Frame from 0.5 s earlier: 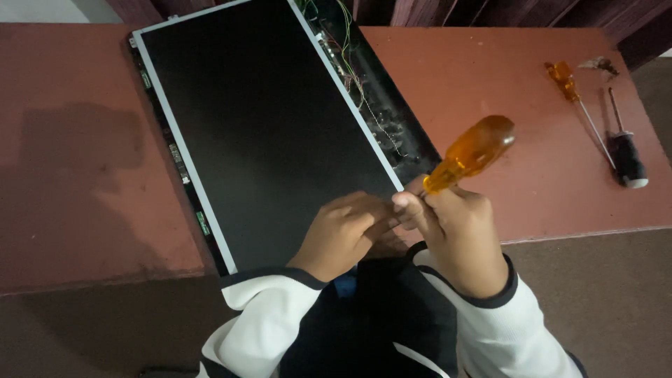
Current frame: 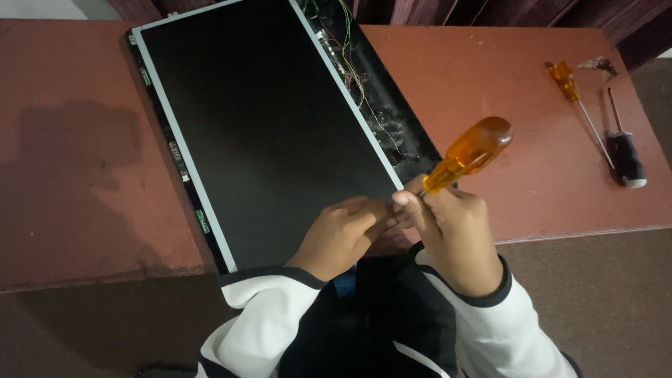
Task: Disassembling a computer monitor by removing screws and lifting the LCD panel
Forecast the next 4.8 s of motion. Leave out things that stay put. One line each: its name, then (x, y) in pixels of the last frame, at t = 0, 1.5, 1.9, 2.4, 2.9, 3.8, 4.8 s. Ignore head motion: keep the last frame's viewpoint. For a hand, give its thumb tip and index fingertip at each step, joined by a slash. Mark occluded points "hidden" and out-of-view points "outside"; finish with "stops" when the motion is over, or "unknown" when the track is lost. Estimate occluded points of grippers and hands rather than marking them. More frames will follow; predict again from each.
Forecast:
large orange-handled screwdriver: (452, 169) (455, 215) (442, 248) (406, 199) (468, 189) (663, 236) (578, 231)
left hand: (383, 220)/(388, 222) (390, 230)/(395, 227) (402, 237)/(396, 233) (366, 232)/(366, 214) (376, 225)/(394, 217) (395, 226)/(391, 235) (400, 229)/(399, 227)
right hand: (400, 200)/(406, 198) (398, 226)/(432, 229) (398, 248)/(392, 237) (385, 220)/(398, 227) (410, 219)/(417, 209) (453, 164)/(527, 176) (504, 212)/(528, 233)

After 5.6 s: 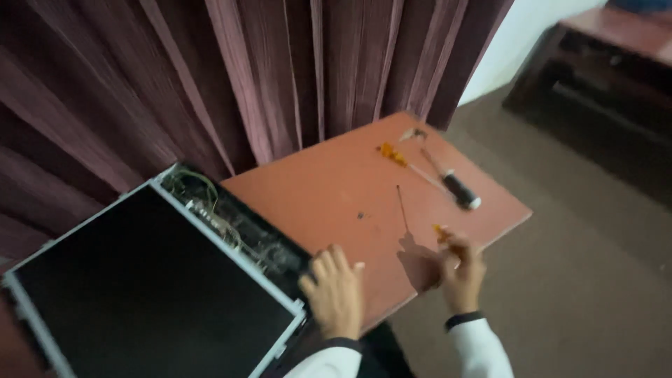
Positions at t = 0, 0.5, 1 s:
large orange-handled screwdriver: (440, 232) (425, 227) (394, 233)
opened LCD monitor: (163, 289) (149, 335) (141, 346)
left hand: (360, 265)/(332, 249) (323, 377)/(323, 366) outside
right hand: (451, 248)/(449, 243) (431, 240)/(424, 229) (270, 323)/(260, 279)

